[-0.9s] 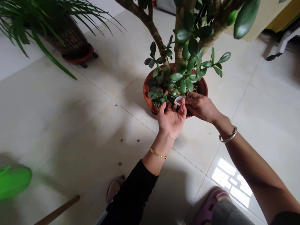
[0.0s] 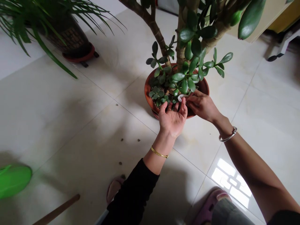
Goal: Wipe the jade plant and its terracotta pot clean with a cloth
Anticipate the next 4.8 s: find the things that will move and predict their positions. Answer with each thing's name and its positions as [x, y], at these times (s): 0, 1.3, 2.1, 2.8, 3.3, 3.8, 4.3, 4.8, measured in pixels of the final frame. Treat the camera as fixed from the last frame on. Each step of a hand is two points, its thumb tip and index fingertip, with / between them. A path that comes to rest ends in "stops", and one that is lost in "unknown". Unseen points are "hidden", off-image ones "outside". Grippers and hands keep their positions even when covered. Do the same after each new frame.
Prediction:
white cloth: [181, 97] [179, 95] [174, 98] [173, 98] [177, 98] [191, 108] [177, 116] [181, 115]
left hand: [167, 102]/[172, 101] [169, 98]/[173, 93] [168, 98]/[172, 98] [169, 98]/[172, 97] [171, 98]/[173, 96] [175, 107]/[177, 101] [155, 109]/[154, 113] [153, 101]/[154, 108]
right hand: [186, 102]/[180, 100] [184, 101]/[178, 97] [180, 103]/[175, 98] [178, 103]/[175, 99] [186, 101]/[178, 97] [194, 113]/[186, 108] [180, 122]/[173, 117] [187, 119]/[181, 115]

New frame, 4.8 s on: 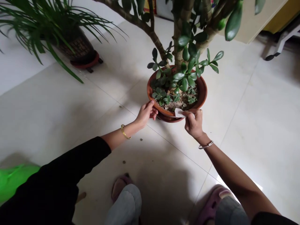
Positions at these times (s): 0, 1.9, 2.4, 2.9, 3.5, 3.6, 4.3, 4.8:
white cloth: [180, 113] [193, 118] [177, 107] [176, 100] [172, 102] [171, 105] [174, 98] [174, 98]
jade plant in terracotta pot: [177, 91] [182, 87] stops
left hand: [154, 101]/[154, 107] [166, 107]/[163, 104] [166, 104]/[168, 99] [166, 105]/[172, 99] [164, 104]/[171, 99] [163, 104]/[170, 99] [165, 104]/[173, 100] [163, 101]/[172, 101]
right hand: [186, 117]/[181, 113] [203, 109]/[194, 114] [181, 113]/[178, 106] [171, 105]/[171, 99] [170, 111]/[163, 103] [169, 116]/[163, 107] [172, 103]/[169, 96] [174, 106]/[169, 97]

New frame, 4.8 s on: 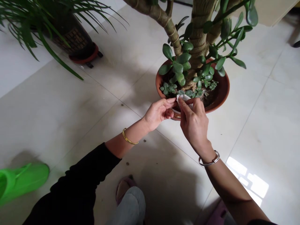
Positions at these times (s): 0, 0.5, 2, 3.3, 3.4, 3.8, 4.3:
white cloth: [184, 99] [183, 100] [191, 99] [203, 97] [197, 97] [193, 95] [195, 96]
left hand: [171, 104]/[181, 104] [170, 103]/[182, 102] [176, 97]/[181, 96] [177, 93]/[184, 92] [178, 93]/[184, 92] stops
right hand: [184, 108]/[178, 98] [183, 109]/[178, 99] [190, 107]/[184, 99] [209, 100]/[202, 96] [199, 100]/[195, 94] [191, 104]/[181, 96] [193, 102]/[185, 95]

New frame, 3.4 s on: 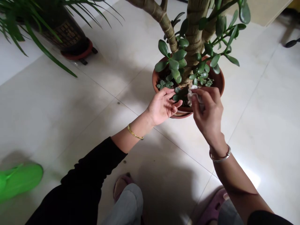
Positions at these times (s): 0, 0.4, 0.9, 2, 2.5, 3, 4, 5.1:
white cloth: [193, 94] [189, 93] [191, 93] [181, 92] [180, 91] [180, 91] [178, 121] [172, 131]
left hand: [174, 90]/[180, 90] [173, 90]/[179, 90] [173, 89]/[179, 91] [170, 91]/[177, 90] [170, 89]/[177, 89] [169, 89]/[176, 90] [181, 118]/[177, 110] [159, 102]/[145, 115]
right hand: [195, 98]/[190, 92] [187, 101]/[178, 93] [189, 100]/[182, 92] [179, 100]/[173, 89] [175, 98]/[171, 90] [178, 97]/[170, 89] [187, 113]/[180, 104] [195, 111]/[182, 118]

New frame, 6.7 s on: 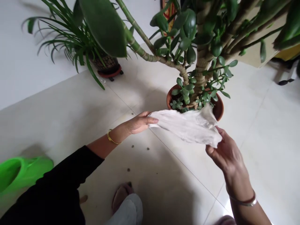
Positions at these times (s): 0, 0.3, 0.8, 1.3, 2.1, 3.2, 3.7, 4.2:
white cloth: [187, 126] [181, 136] [196, 123] [177, 117] [178, 103] [179, 99] stops
left hand: [160, 123]/[161, 121] [155, 121]/[153, 117] [166, 109]/[166, 116] [153, 108]/[156, 104] [167, 89]/[169, 93] [182, 89]/[179, 91] [181, 89]/[180, 91] [180, 92]/[180, 93]
right hand: [217, 125]/[215, 126] [212, 136]/[209, 133] [230, 130]/[229, 114] [191, 136]/[192, 123] [193, 99]/[193, 101] [186, 93]/[187, 102] [188, 95]/[188, 102] [188, 95]/[188, 101]

